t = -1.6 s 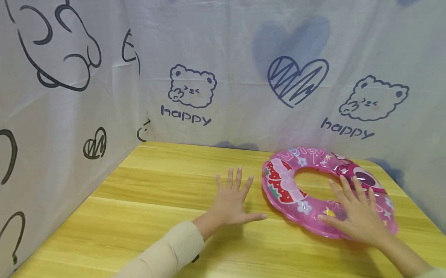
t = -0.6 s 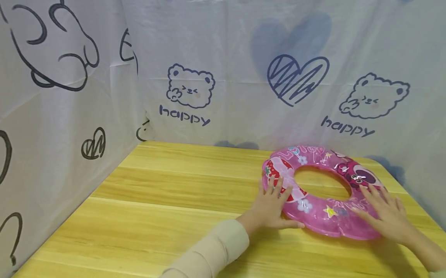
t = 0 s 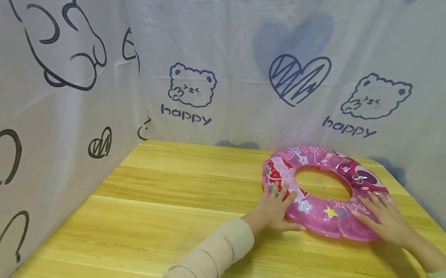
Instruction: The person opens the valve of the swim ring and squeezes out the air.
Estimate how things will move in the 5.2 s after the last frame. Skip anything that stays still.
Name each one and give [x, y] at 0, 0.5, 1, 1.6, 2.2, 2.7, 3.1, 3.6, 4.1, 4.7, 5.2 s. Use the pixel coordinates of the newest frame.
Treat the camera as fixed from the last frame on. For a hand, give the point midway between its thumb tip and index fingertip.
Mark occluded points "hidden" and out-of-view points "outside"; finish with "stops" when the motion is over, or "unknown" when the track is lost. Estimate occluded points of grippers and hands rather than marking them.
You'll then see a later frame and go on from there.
pink inflatable swim ring: [327, 191] [324, 192] [318, 193] [309, 194] [297, 193] [289, 191] [279, 192] [268, 191] [261, 192] [254, 191] [250, 189]
right hand: [349, 202] [345, 204] [339, 205] [329, 204] [316, 205] [307, 204] [300, 202] [290, 201] [282, 200] [279, 197] [288, 188]

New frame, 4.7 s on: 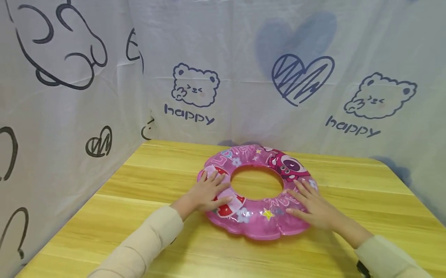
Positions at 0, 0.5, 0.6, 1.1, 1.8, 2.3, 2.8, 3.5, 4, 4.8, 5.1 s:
pink inflatable swim ring: [257, 190] [253, 189] [253, 189] [251, 191] [249, 192] stops
left hand: [228, 188] [227, 195] [228, 196] [227, 205] [229, 212] [226, 199] unknown
right hand: [283, 196] [291, 188] [292, 187] [293, 182] [295, 175] [283, 185] [258, 216] [267, 212] [273, 206] [296, 173] [295, 174]

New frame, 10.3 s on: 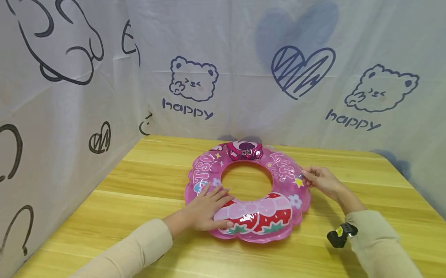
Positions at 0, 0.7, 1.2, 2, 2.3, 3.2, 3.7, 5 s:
right hand: [296, 172] [298, 173] [298, 173] [305, 170] [305, 165] [248, 198] [244, 204] [243, 209]

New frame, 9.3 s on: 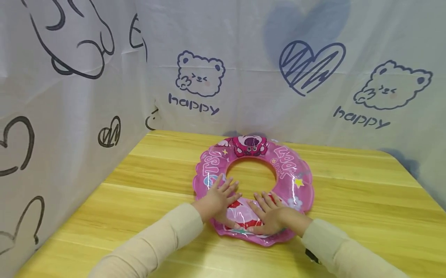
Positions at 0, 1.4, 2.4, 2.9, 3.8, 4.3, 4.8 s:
left hand: [238, 207] [237, 207] [236, 199] [235, 197] unknown

